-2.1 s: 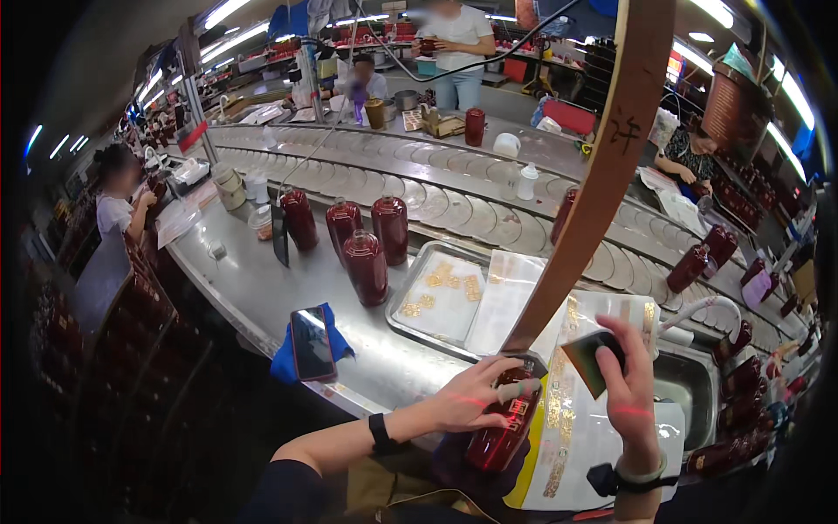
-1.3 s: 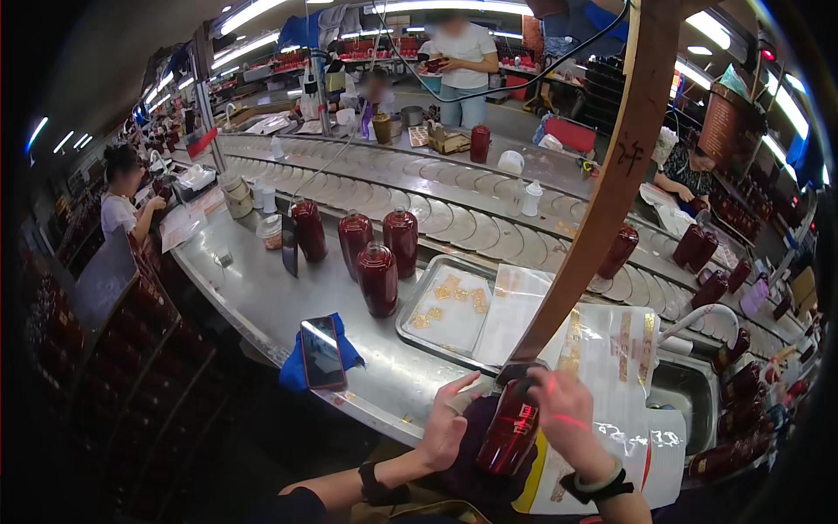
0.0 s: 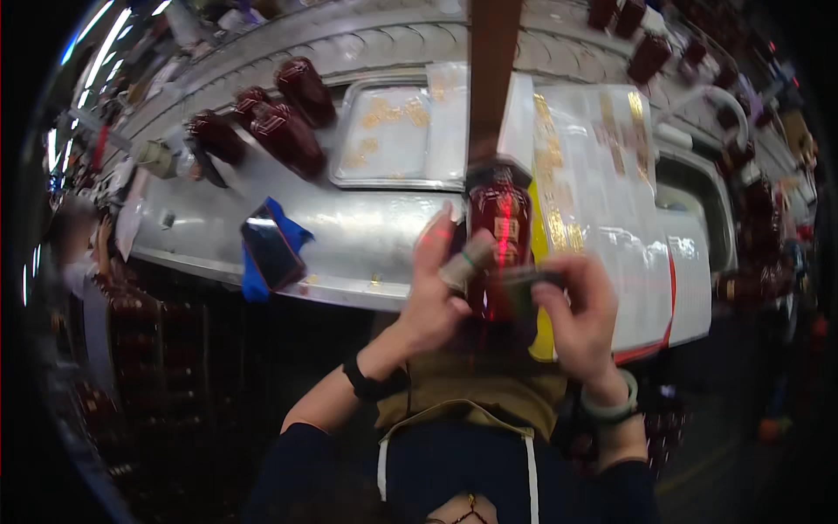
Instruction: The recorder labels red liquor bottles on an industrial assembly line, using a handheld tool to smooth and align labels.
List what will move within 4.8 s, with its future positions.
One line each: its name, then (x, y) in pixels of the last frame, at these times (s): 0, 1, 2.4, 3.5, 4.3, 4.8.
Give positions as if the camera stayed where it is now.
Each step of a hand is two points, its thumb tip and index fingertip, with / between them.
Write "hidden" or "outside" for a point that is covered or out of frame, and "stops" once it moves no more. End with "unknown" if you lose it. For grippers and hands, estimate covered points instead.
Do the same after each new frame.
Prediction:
red liquor bottle with gold lettering: (500, 242) (493, 263) (497, 264) (483, 253) (476, 257) (471, 258)
dark green smoothing scraper: (526, 288) (516, 199) (530, 238) (557, 285) (645, 223) (666, 205)
left hand: (481, 309)/(486, 240) (412, 221)/(458, 205) (511, 296)/(503, 238) (436, 271)/(454, 226) (446, 267)/(457, 224) (444, 263)/(453, 226)
right hand: (533, 295)/(537, 270) (528, 180)/(531, 162) (538, 224)/(543, 217) (558, 286)/(551, 275) (626, 225)/(611, 202) (665, 184)/(660, 183)

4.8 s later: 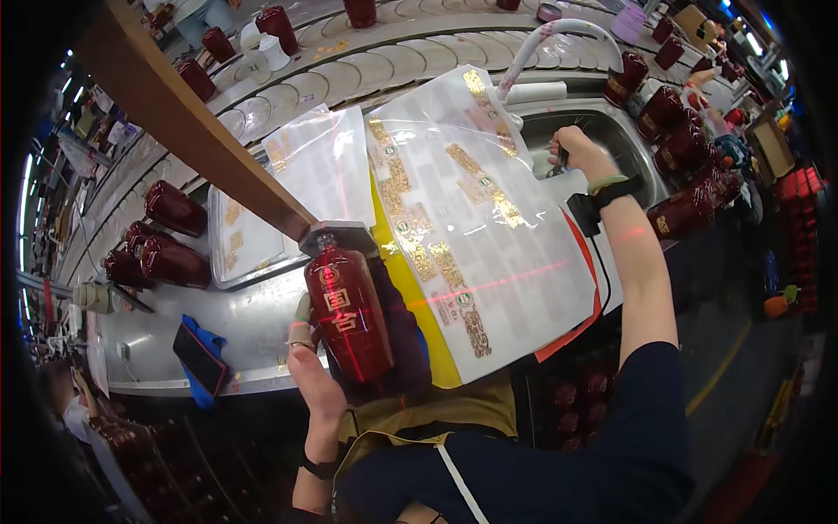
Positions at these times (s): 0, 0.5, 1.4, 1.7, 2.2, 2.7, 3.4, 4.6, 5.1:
gold label strip with green emblem: (484, 182) (487, 177) (509, 148) (493, 187) (467, 229) hidden hidden hidden hidden
left hand: (292, 347)/(308, 297) (284, 343)/(303, 294) (271, 342)/(305, 292) (264, 325)/(301, 285) (291, 336)/(324, 280) (677, 209)/(592, 100) (633, 151)/(580, 125) (564, 122)/(541, 129) (630, 189)/(589, 181)
right hand: (552, 135)/(546, 137) (510, 197)/(532, 178) (532, 155)/(537, 155) (495, 177)/(511, 186) (466, 222)/(478, 219) (463, 226)/(467, 216) (497, 225)/(495, 170) (470, 7)/outside (452, 43)/(464, 35)

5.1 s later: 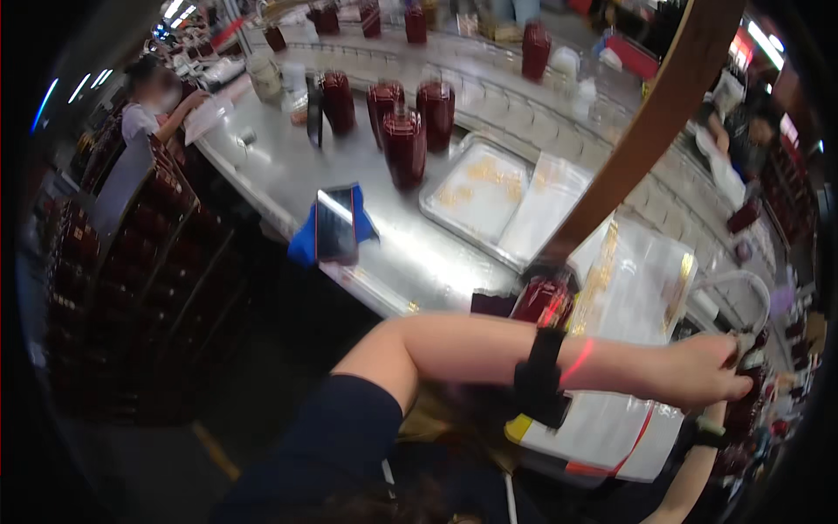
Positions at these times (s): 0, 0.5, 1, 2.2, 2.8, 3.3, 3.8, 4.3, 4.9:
dark green smoothing scraper: hidden hidden (631, 377) (564, 377) (565, 378) (563, 379) stops
gold label strip with green emblem: hidden (645, 367) (571, 356) (522, 351) stops
left hand: (742, 391)/(722, 380) (615, 333)/(623, 318) (542, 353)/(569, 327) (501, 332)/(508, 305) (498, 335)/(505, 305) (499, 336)/(503, 305) (500, 336)/(504, 305) (500, 339)/(503, 308) (498, 332)/(497, 315)
right hand: (705, 239)/(711, 238) (663, 355)/(667, 363) (589, 361)/(594, 366) (542, 361)/(539, 366) (541, 361)/(538, 366) (539, 362)/(537, 367) (540, 361)/(537, 367) (538, 362)/(540, 367) (568, 369)/(571, 355)

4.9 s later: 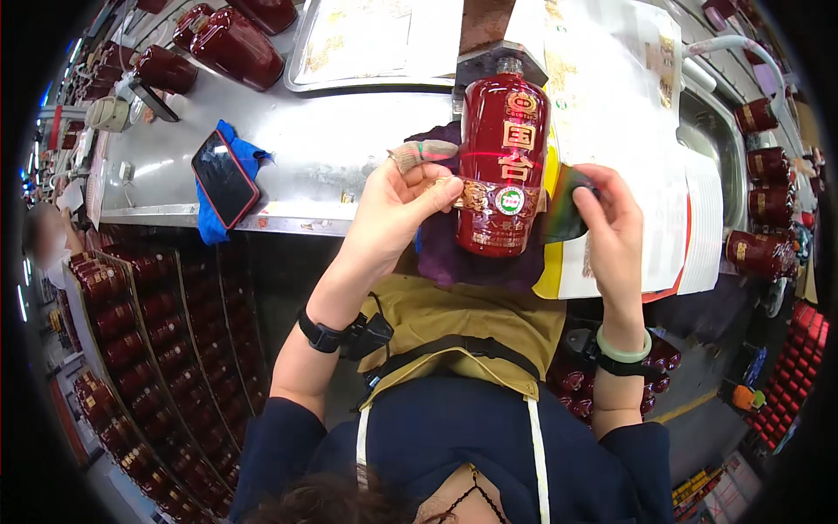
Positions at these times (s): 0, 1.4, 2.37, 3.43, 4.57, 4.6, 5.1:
red liquor bottle with gold lettering: (503, 162) (499, 152) hidden (488, 145) (498, 161) stops
dark green smoothing scraper: (566, 204) (556, 186) (547, 205) (556, 185) (581, 203) (578, 204) (558, 203)
gold label strip with green emblem: (507, 200) (482, 187) (483, 201) (482, 197) (509, 194) (509, 194) (499, 191)
left hand: (457, 186)/(446, 163) (494, 242)/(471, 157) unknown
right hand: (575, 193)/(570, 172) (520, 193)/(536, 154) (512, 197)/(516, 167) (562, 176)/(566, 158) (538, 200)/(551, 171) (534, 202)/(546, 172) (511, 219)/(526, 171)

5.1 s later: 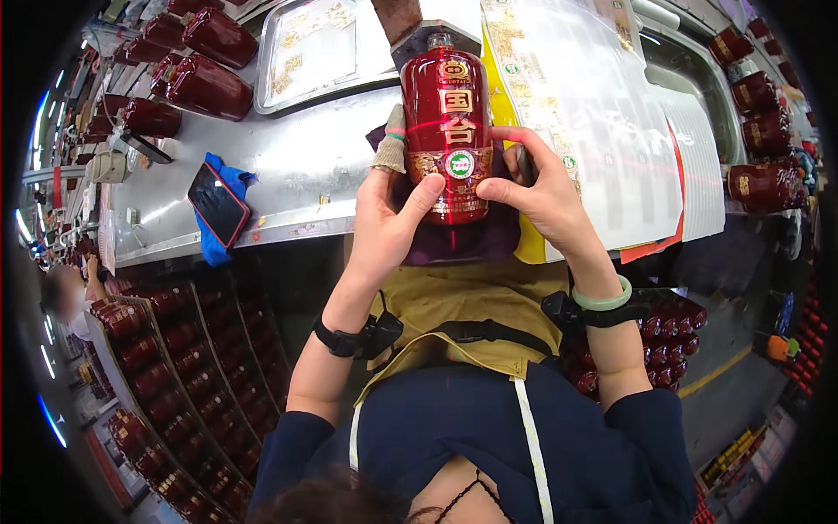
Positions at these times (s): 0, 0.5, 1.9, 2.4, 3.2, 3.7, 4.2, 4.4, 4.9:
dark green smoothing scraper: (522, 164) (482, 213) (517, 179) (498, 177) (453, 178) (520, 159) (482, 188) (458, 252) (482, 205)
gold label strip with green emblem: (458, 164) (458, 165) (464, 171) (463, 167) (461, 162) (442, 180) (449, 159) (446, 167) (443, 169)
left hand: (442, 178)/(406, 119) (451, 219)/(386, 121) (460, 226)/(436, 147) (456, 220)/(430, 146) (440, 208)/(414, 141) (450, 230)/(454, 198) (446, 224)/(409, 167) (445, 226)/(415, 166) (454, 211)/(413, 143)
right hand: (475, 188)/(486, 140) (498, 246)/(484, 234) (525, 169)/(526, 142) (497, 165)/(499, 140) (487, 220)/(463, 205) (518, 170)/(526, 150) (513, 211)/(501, 197) (493, 250)/(477, 243) (501, 222)/(492, 211)

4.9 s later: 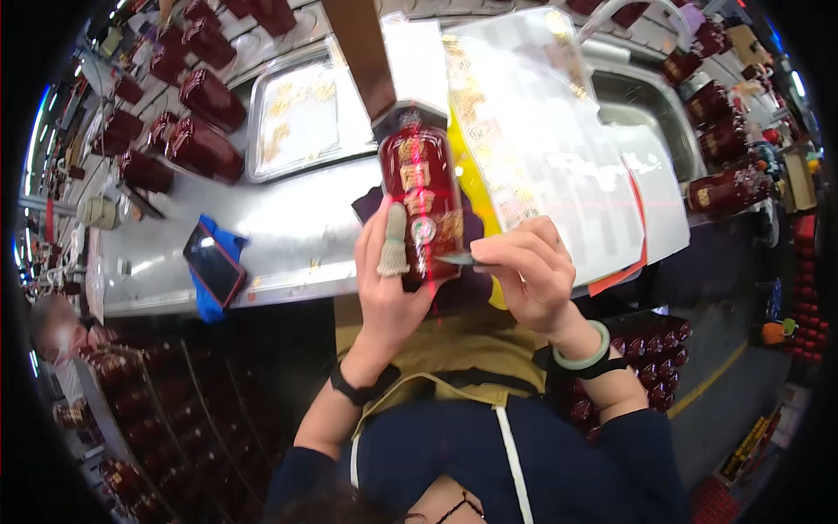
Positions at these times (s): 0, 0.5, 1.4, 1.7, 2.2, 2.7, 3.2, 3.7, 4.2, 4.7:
dark green smoothing scraper: (461, 259) (493, 235) (489, 234) (488, 237) (495, 232) (491, 242) (507, 235) (505, 236) (500, 237) (502, 228)
left hand: (436, 267)/(398, 209) (439, 274)/(435, 226) (440, 270)/(391, 203) (432, 268)/(388, 204) (444, 277)/(396, 208) (392, 225)/(394, 193) (424, 230)/(392, 189) (423, 233)/(391, 192) (430, 232)/(394, 184) (428, 230)/(389, 184)
right hand: (479, 273)/(469, 264) (504, 240)/(508, 225) (490, 229)/(491, 208) (484, 238)/(486, 220) (470, 224)/(482, 216) (462, 240)/(482, 221) (481, 226)/(499, 218) (482, 228)/(499, 219) (475, 227)/(492, 219) (485, 221)/(496, 210)

